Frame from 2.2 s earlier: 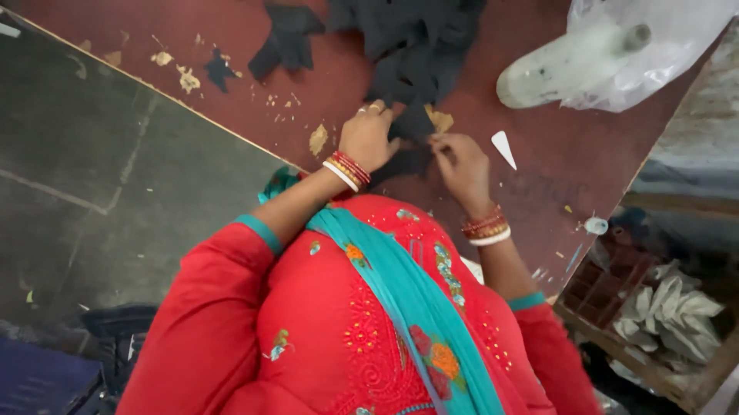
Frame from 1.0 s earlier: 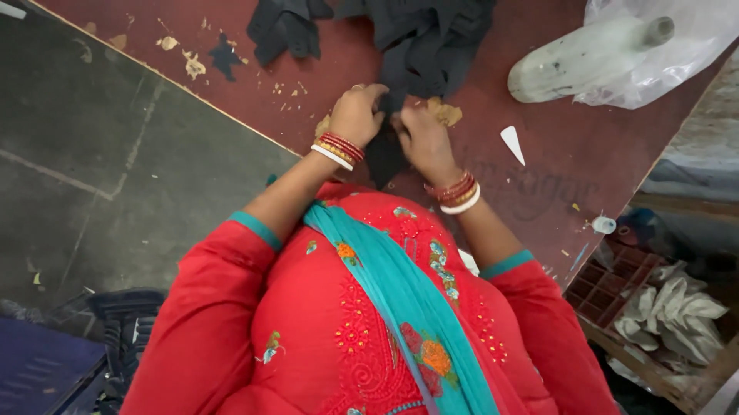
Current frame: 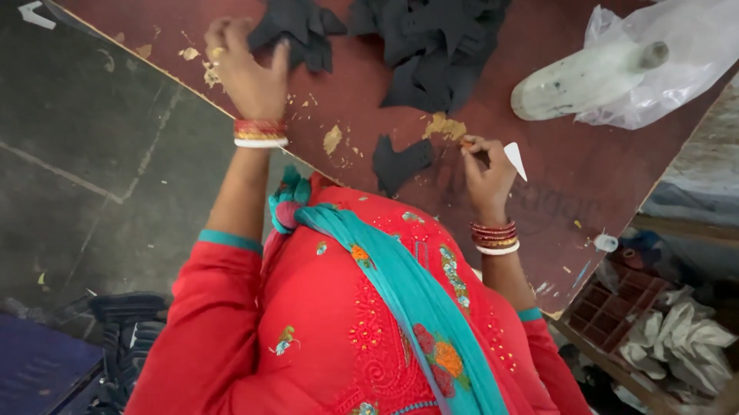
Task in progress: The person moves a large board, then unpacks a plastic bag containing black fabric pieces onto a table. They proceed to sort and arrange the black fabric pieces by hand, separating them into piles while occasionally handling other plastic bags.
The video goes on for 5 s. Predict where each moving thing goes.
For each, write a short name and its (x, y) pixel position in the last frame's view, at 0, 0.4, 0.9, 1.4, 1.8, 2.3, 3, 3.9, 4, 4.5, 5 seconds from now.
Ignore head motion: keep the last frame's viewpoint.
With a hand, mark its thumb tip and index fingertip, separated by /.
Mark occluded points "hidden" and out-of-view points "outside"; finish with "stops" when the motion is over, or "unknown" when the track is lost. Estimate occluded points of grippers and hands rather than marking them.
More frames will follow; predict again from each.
small orange-tipped tool: (466, 144) (477, 149) (462, 141) hidden hidden hidden hidden hidden hidden (415, 129) hidden
black fabric piece: (400, 163) (423, 149) (403, 115) (399, 125) (402, 122) (308, 84) stops
left hand: (284, 41)/(256, 27) (412, 163)/(414, 141) (390, 142)/(372, 123) (383, 143)/(384, 125) (378, 145)/(378, 126) (380, 152)/(373, 134) (373, 142)/(351, 116) (391, 119)/(391, 81) (411, 127)/(409, 100) (390, 166)/(373, 131) (375, 151)/(368, 142)
right hand: (466, 150)/(473, 149) (477, 155)/(485, 154) (459, 151)/(465, 148) (406, 131)/(400, 118) (419, 165)/(416, 155) (394, 137)/(390, 128) (415, 143)/(414, 132) (439, 155)/(439, 145) (439, 149)/(440, 138) (418, 148)/(416, 137) (387, 142)/(379, 134)

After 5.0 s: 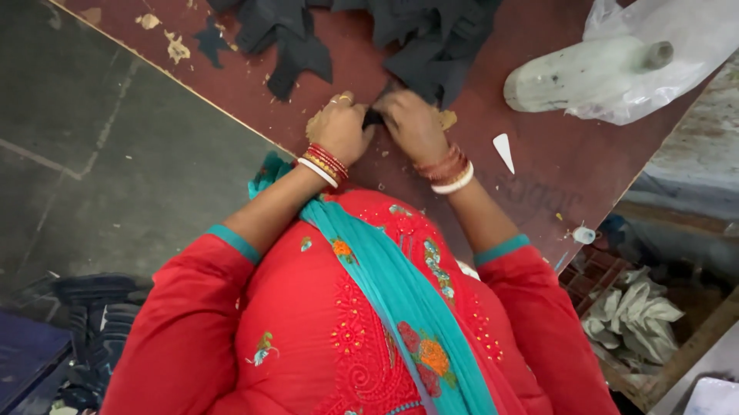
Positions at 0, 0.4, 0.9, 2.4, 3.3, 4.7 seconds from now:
black fabric piece: (374, 114) (342, 63) (339, 45) hidden hidden hidden
black fabric piece: hidden hidden hidden (393, 155) (340, 48) hidden
left hand: (372, 126)/(364, 115) (357, 84)/(340, 47) (408, 99)/(424, 64) (370, 143)/(381, 92) (335, 71)/(317, 30) (376, 143)/(403, 135)
right hand: (385, 116)/(377, 108) (468, 141)/(468, 128) (481, 146)/(486, 134) (422, 145)/(421, 135) (440, 163)/(441, 153) (498, 142)/(504, 130)

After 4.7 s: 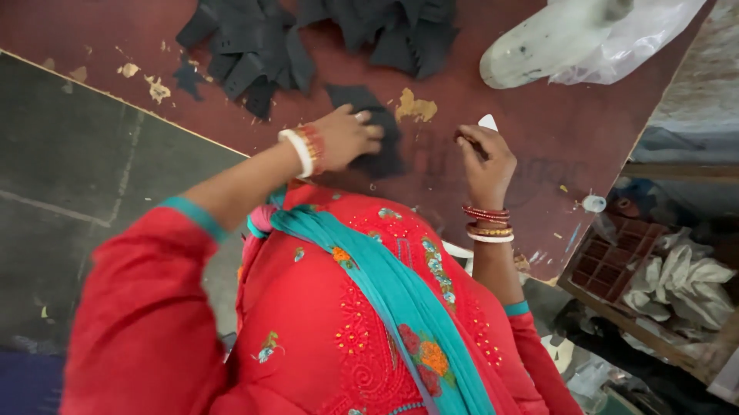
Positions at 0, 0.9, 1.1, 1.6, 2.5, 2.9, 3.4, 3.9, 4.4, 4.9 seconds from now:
black fabric piece: (372, 129) (356, 164) (349, 156) (341, 169) (331, 154) (336, 161) (327, 156) (277, 95) stops
black fabric piece: hidden hidden hidden hidden hidden hidden hidden (356, 163) (348, 137) (345, 134)
left hand: (350, 162)/(374, 151) (351, 144)/(340, 131) (352, 145)/(340, 128) (341, 162)/(330, 154) (326, 144)/(307, 126) (343, 162)/(331, 151) (335, 158)/(318, 149) (353, 177)/(370, 169) (348, 162)/(344, 141) (349, 158)/(341, 148)
right hand: (463, 140)/(465, 128) (363, 125)/(356, 116) (376, 150)/(370, 142) (353, 155)/(346, 147) (398, 151)/(396, 139) (353, 151)/(349, 141) (362, 153)/(359, 145) (394, 156)/(390, 140) (383, 145)/(380, 136) (365, 158)/(358, 148)

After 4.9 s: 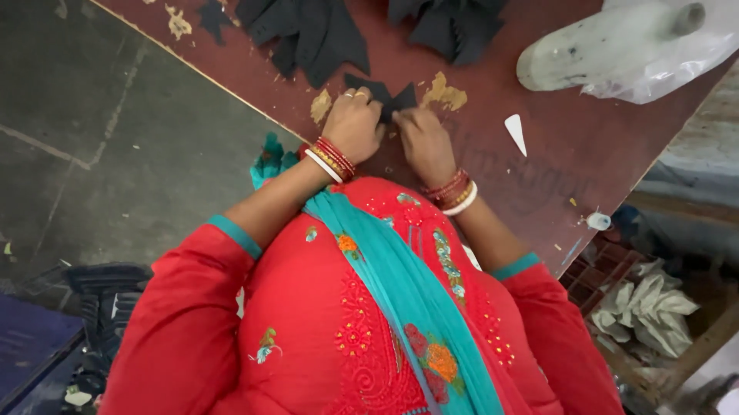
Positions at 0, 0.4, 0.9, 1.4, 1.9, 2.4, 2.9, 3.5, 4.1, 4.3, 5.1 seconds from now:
large pile of black fabric pieces: (450, 27) (450, 27) (450, 27) (450, 27) (450, 27) outside outside (426, 19) stops
smaller pile of black fabric pieces: (300, 32) (300, 32) (300, 32) (300, 32) outside outside stops
black fabric piece: (383, 98) (368, 97) (373, 108) hidden hidden hidden hidden hidden hidden hidden hidden
black fabric piece: hidden hidden hidden hidden hidden hidden (391, 97) (377, 97) (318, 16) (284, 6) (284, 6)
left hand: (381, 126)/(374, 113) (354, 93)/(327, 65) (364, 122)/(364, 96) (331, 74)/(315, 33) outside outside (372, 112)/(393, 73) (367, 108)/(373, 85) (329, 51)/outside (382, 76)/(392, 45) (365, 76)/(368, 59)
right hand: (401, 128)/(395, 115) (429, 119)/(427, 106) (384, 107)/(379, 96) (445, 119)/(444, 107) (461, 126)/(463, 114) (464, 126)/(467, 113) (446, 116)/(447, 104) (388, 91)/(386, 80) (431, 120)/(433, 110) (420, 101)/(419, 91) (431, 110)/(430, 101)

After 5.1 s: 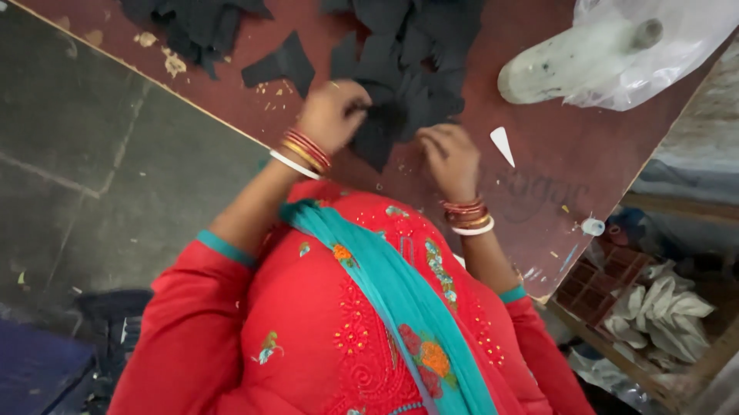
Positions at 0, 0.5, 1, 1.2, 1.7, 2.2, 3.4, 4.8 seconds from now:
black fabric piece: (376, 133) (380, 129) (365, 142) (370, 140) (371, 159) (364, 147) (406, 131) (398, 117)
left hand: (361, 114)/(362, 99) (379, 158)/(380, 124) (356, 158)/(362, 137) (357, 158)/(361, 136) (378, 146)/(383, 145) (348, 110)/(351, 93) (393, 139)/(385, 123) (328, 84)/(309, 45)
right hand: (426, 139)/(424, 131) (432, 137)/(431, 127) (375, 146)/(371, 137) (386, 165)/(379, 157) (434, 159)/(432, 149) (439, 161)/(440, 151) (460, 131)/(461, 121) (476, 107)/(474, 98)

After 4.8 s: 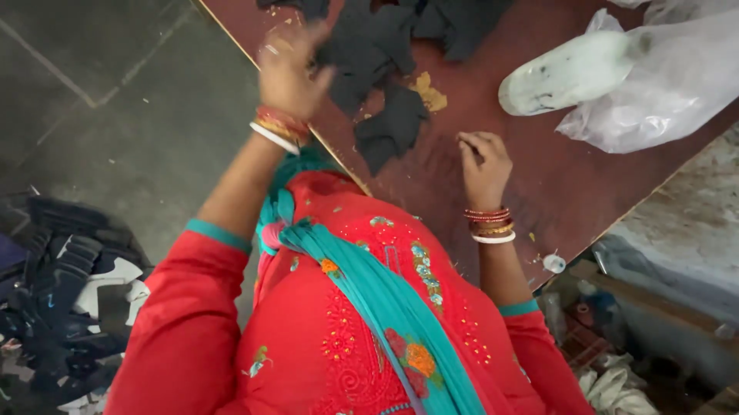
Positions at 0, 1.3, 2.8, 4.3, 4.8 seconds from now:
translucent white bottle: (570, 74) (570, 74) (570, 74) (570, 74) (599, 64)
black fabric piece: (389, 127) (390, 116) (387, 106) (383, 130) (383, 130)
left hand: (331, 70)/(324, 25) (375, 109)/(361, 88) (380, 133)/(372, 120) outside (541, 97)/outside
right hand: (463, 142)/(464, 134) (427, 130)/(424, 119) (393, 121)/(388, 110) (442, 144)/(442, 134) (684, 35)/(692, 25)

